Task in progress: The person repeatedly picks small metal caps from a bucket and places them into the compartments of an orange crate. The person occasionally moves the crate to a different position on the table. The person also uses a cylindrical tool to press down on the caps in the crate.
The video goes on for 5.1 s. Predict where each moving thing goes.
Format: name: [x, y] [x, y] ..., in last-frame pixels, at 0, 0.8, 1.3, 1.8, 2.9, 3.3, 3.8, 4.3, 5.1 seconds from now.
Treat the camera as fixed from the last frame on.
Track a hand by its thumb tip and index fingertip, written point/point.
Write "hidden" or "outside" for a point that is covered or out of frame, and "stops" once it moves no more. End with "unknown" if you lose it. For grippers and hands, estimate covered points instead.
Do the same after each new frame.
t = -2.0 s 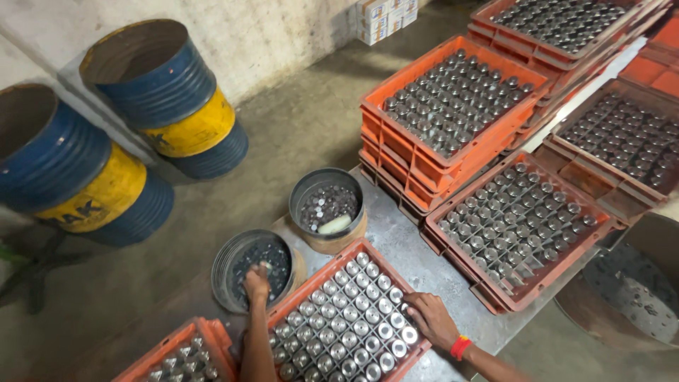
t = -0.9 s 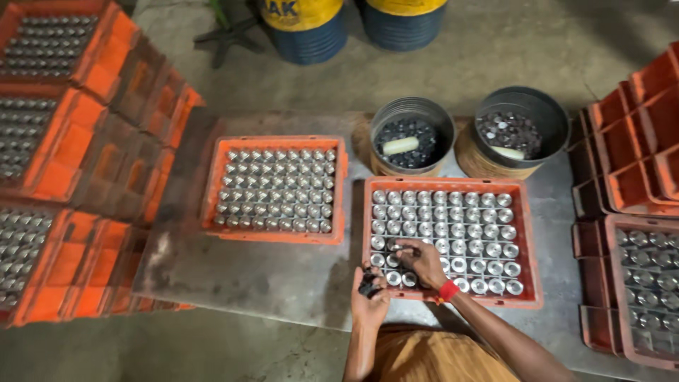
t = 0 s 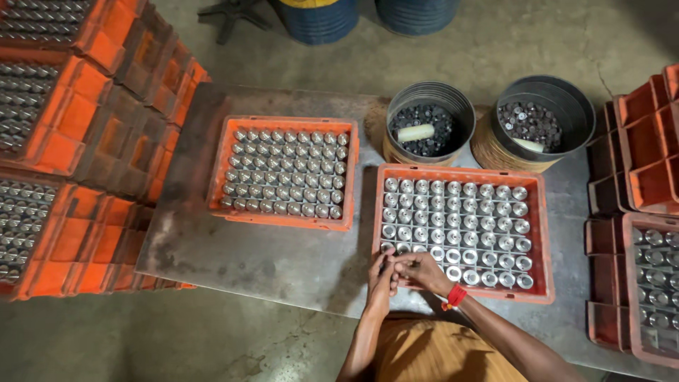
handful of small dark caps: [388, 274] [398, 278] [391, 274] [403, 274] [419, 273] [414, 275] [432, 269] [429, 275] [441, 270]
left hand: [389, 258]/[393, 251] [394, 258]/[399, 251] [387, 256]/[396, 259] [404, 261]/[406, 250] [422, 263]/[420, 258] [412, 258]/[416, 259] [433, 258]/[435, 248] [427, 255]/[434, 255] [442, 254]/[452, 255]
right hand: [395, 261]/[390, 257] [407, 261]/[401, 247] [425, 237]/[422, 230] [420, 252]/[415, 240] [431, 263]/[430, 250] [462, 244]/[454, 233] [448, 254]/[443, 251] [475, 244]/[466, 234] [491, 245]/[486, 233]

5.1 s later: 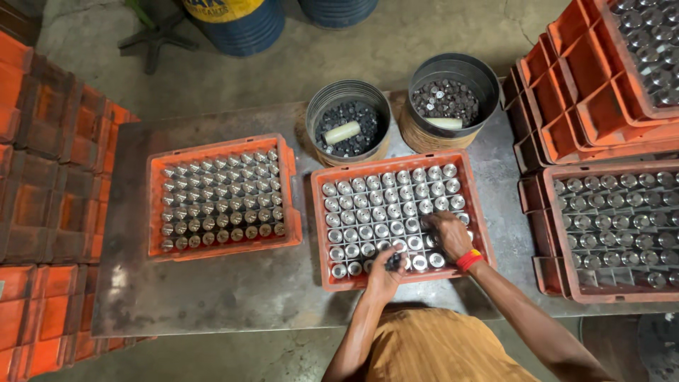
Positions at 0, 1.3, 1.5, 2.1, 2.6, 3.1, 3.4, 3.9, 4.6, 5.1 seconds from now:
handful of small dark caps: [393, 262] [395, 266] [403, 248] [393, 258] [397, 262] [399, 266] [393, 264] [387, 266] [397, 258] hidden
left hand: [389, 247]/[399, 245] [393, 246]/[400, 251] [408, 243]/[410, 244] [394, 229]/[410, 229] [402, 232]/[418, 231] [407, 242]/[415, 237] [392, 247]/[400, 242] [383, 247]/[393, 248] [398, 242]/[398, 235] [374, 206]/[373, 201]
right hand: [431, 227]/[424, 217] [447, 228]/[446, 217] [422, 249]/[420, 237] [464, 203]/[461, 204] [458, 202]/[458, 204] [418, 245]/[415, 240] [426, 238]/[423, 232] [444, 212]/[440, 204] [418, 224]/[416, 218] [421, 212]/[420, 210]

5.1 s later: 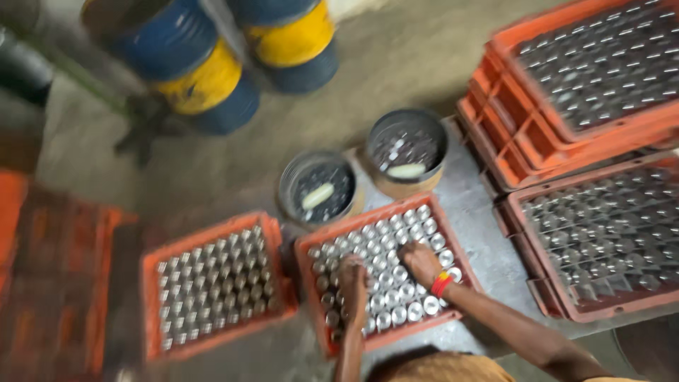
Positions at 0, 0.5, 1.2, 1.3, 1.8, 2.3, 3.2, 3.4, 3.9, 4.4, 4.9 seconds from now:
handful of small dark caps: hidden hidden hidden hidden [312, 196] [381, 310] [362, 335] [362, 334] [370, 317] [363, 328] [370, 318]
left hand: [358, 264]/[356, 258] [338, 197]/[334, 196] [345, 191]/[334, 199] [346, 189]/[333, 198] [299, 168]/[312, 183] [379, 293]/[388, 295] [353, 319]/[359, 313] [355, 316]/[360, 311] [369, 305]/[375, 302] [354, 308]/[362, 307] [364, 304]/[364, 293]
right hand: [403, 259]/[403, 258] [437, 262]/[439, 248] [436, 263]/[437, 250] [436, 264]/[437, 250] [436, 265]/[438, 250] [390, 314]/[384, 292] [394, 263]/[387, 258] [394, 263]/[386, 257] [379, 301]/[377, 296] [378, 270]/[370, 262] [364, 298]/[361, 301]

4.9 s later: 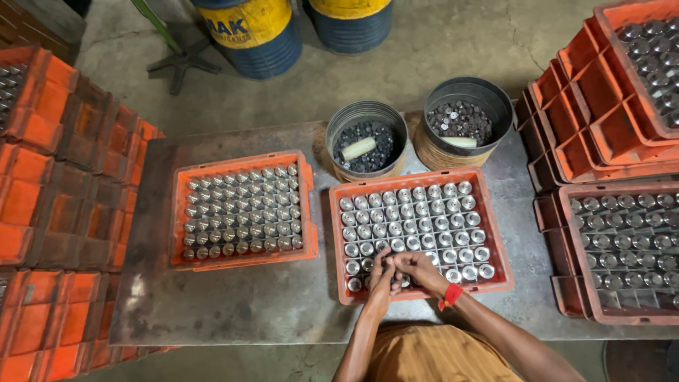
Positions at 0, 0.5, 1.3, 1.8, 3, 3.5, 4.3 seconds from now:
handful of small dark caps: [390, 275] [373, 284] [369, 279] [362, 282] [358, 278] hidden hidden
left hand: [388, 260]/[389, 251] [368, 263]/[375, 263] [367, 263]/[371, 259] [354, 262]/[367, 265] [349, 257]/[357, 253] [344, 265]/[346, 263] [331, 258]/[334, 257]
right hand: [392, 254]/[387, 256] [392, 231]/[387, 227] [383, 238]/[382, 229] [374, 235]/[373, 224] [355, 255]/[352, 240] [345, 236]/[341, 231] [357, 171]/[359, 168]

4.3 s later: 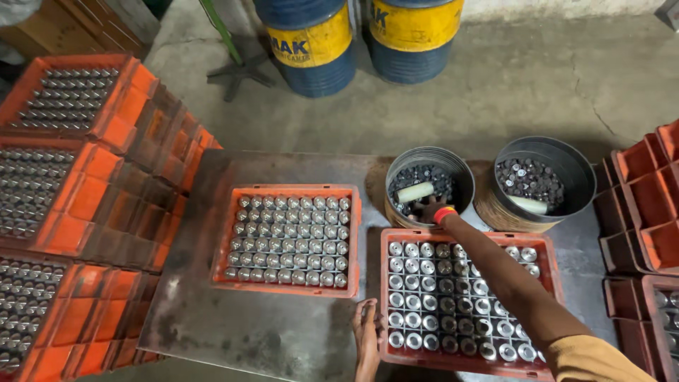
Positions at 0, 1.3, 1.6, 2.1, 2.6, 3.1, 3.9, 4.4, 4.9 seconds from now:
handful of small dark caps: [428, 207] [404, 336] [390, 340] [406, 329] [390, 333] [396, 328] [403, 332] [389, 341] [397, 336]
left hand: [372, 304]/[375, 302] [401, 316]/[410, 315] [383, 318]/[393, 323] [394, 307]/[404, 306] [385, 315]/[396, 316] [392, 310]/[401, 307] [398, 316]/[406, 313] [384, 321]/[391, 324] [394, 318]/[401, 318]
right hand: [412, 217]/[413, 213] [405, 273]/[402, 264] [391, 272]/[388, 267] [404, 313]/[399, 309] [415, 264]/[412, 256] [409, 272]/[408, 265] [434, 269]/[433, 267] [426, 294]/[421, 290] [436, 271]/[432, 263]

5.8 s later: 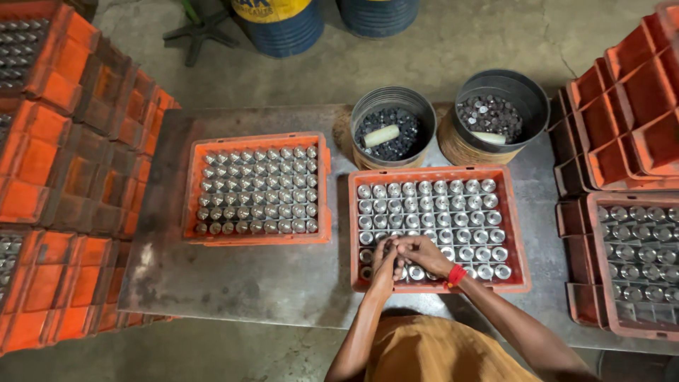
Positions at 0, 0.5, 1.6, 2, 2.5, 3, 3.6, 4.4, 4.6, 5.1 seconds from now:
handful of small dark caps: [393, 258] [385, 270] [397, 260] [404, 256] [401, 269] [412, 263] hidden hidden hidden hidden
handful of small dark caps: hidden hidden hidden hidden hidden hidden hidden [392, 136] [404, 136] [432, 262]
left hand: [393, 242]/[396, 243] [381, 249]/[387, 248] [392, 245]/[401, 242] [403, 241]/[409, 239] [400, 248]/[404, 249] [413, 241]/[415, 241] [406, 198]/[402, 193] [411, 122]/[408, 131] [405, 120]/[411, 127] [426, 250]/[431, 250]
right hand: [395, 241]/[389, 237] [411, 205]/[405, 201] [421, 212]/[422, 200] [435, 214]/[432, 208] [440, 205]/[436, 199] [442, 225]/[440, 219] [461, 203]/[457, 194] [495, 212]/[499, 200] [501, 211]/[500, 201] [445, 246]/[440, 241]

